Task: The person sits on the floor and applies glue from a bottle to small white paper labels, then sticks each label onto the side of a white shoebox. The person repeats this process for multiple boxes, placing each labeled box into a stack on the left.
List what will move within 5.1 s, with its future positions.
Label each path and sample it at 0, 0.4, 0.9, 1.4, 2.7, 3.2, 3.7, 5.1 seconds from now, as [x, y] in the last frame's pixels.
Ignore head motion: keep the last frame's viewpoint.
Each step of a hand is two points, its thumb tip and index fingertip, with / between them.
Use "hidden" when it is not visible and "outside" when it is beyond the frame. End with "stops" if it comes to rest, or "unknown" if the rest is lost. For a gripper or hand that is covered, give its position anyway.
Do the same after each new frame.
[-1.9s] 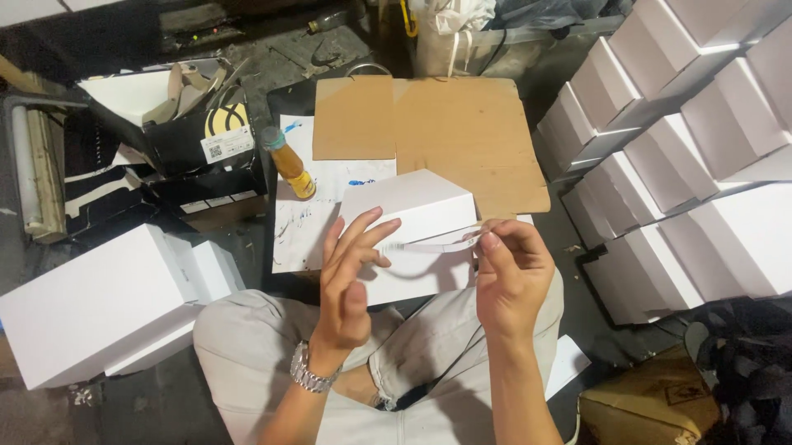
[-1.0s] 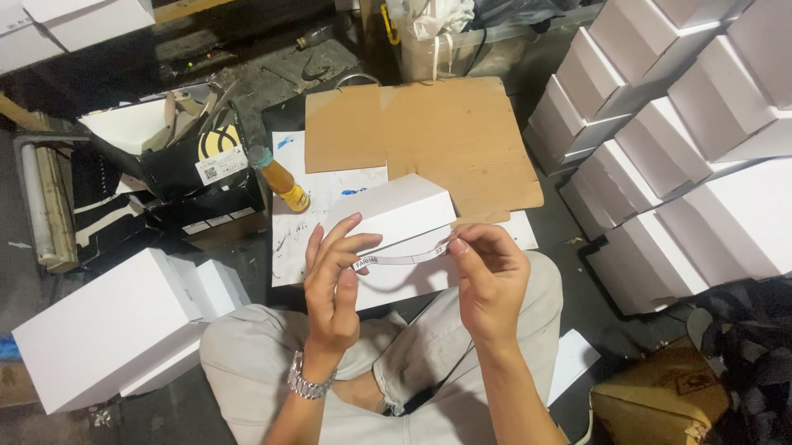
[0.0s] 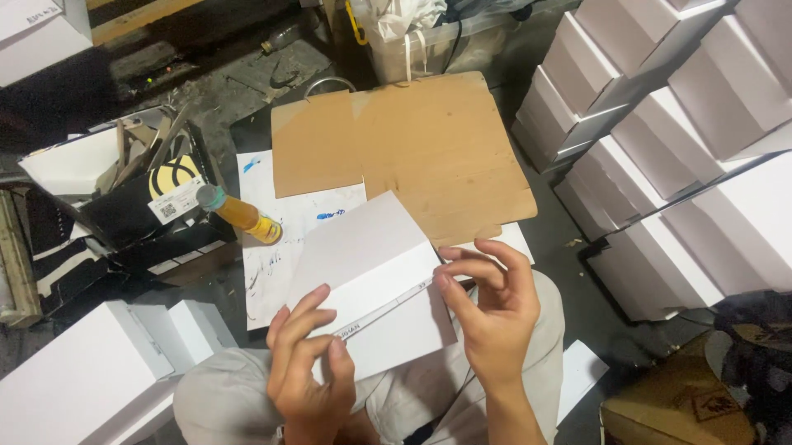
left hand: [329, 339]/[339, 355] [332, 337]/[344, 357] [336, 336]/[349, 355] [335, 335]/[349, 351] [335, 334]/[350, 352] [337, 331]/[347, 349] [332, 327]/[338, 342] [335, 318]/[336, 337]
right hand: [443, 278]/[477, 249] [445, 279]/[486, 246] [444, 277]/[490, 240] [441, 274]/[491, 237] [443, 271]/[485, 228] [446, 267]/[480, 234] [448, 262]/[480, 231] [446, 259]/[482, 230]

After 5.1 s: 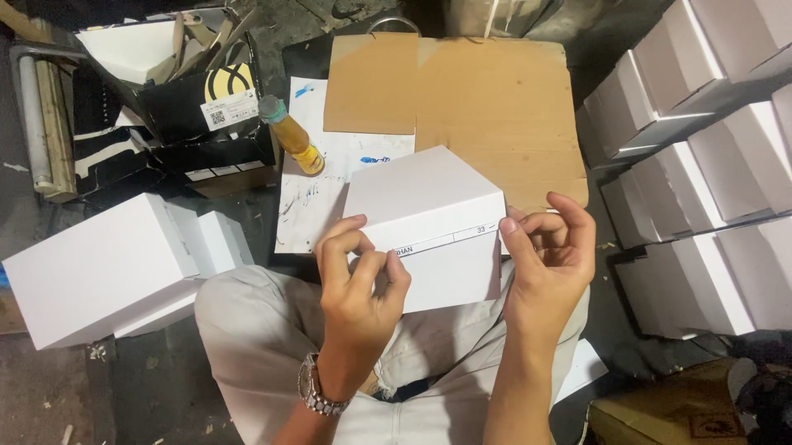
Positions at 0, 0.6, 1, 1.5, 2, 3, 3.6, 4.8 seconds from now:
white shoebox: [424, 227] [423, 228] [422, 227] [423, 227] [419, 227] [418, 228] [416, 234] [410, 237]
left hand: [388, 252]/[385, 270] [388, 251]/[384, 266] [384, 249]/[383, 265] [384, 249]/[381, 267] [380, 248]/[375, 260] [379, 248]/[366, 271] [372, 249]/[359, 222] [364, 251]/[360, 229]
right hand: [508, 221]/[553, 200] [508, 220]/[551, 199] [508, 219]/[550, 198] [507, 222]/[549, 199] [502, 222]/[547, 199] [502, 224]/[543, 200] [500, 227]/[540, 208] [459, 236]/[523, 206]

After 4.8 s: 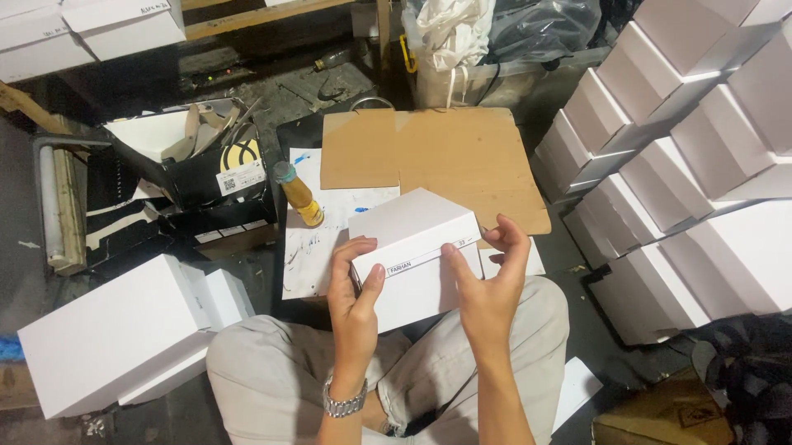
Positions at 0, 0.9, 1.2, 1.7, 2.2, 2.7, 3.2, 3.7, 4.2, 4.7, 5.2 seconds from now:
white shoebox: [412, 256] [421, 258] [425, 260] [420, 257] [412, 288] [401, 308] [382, 322] [356, 329] outside [60, 326] [52, 325]
white printed paper label strip: [428, 256] [429, 257] [430, 256] [428, 249] [437, 312] [438, 327] [422, 357] [402, 364] [90, 302] [140, 274] [137, 276]
left hand: [377, 267]/[373, 250] [371, 270]/[374, 250] [372, 274]/[376, 256] [284, 285]/[319, 305] [344, 279]/[368, 286] [346, 338]/[384, 315] [323, 368]/[361, 333] [300, 388]/[337, 344] outside/[19, 372] [106, 328]/[111, 372] outside
right hand: [451, 248]/[497, 220] [479, 237]/[485, 224] [539, 250]/[516, 271] [474, 236]/[475, 208] [485, 269]/[477, 281] [440, 339]/[471, 270] [441, 341]/[451, 283] [434, 333]/[430, 293] [381, 337]/[380, 319] [370, 339]/[368, 328] [313, 323]/[303, 308]

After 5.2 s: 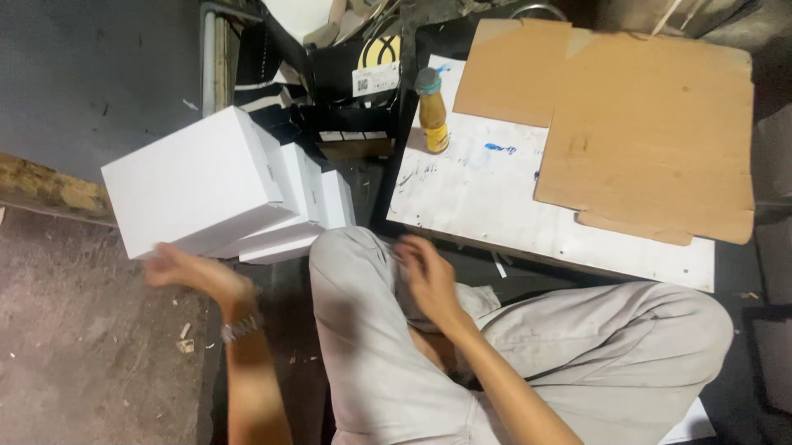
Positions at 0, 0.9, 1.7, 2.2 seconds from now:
left hand: [155, 244]/[148, 267] [148, 233]/[122, 231] [322, 254]/[305, 244] [314, 262]/[306, 255]
right hand: [408, 256]/[402, 238] [291, 238]/[287, 208] [349, 231]/[337, 221] [312, 204]/[313, 207]

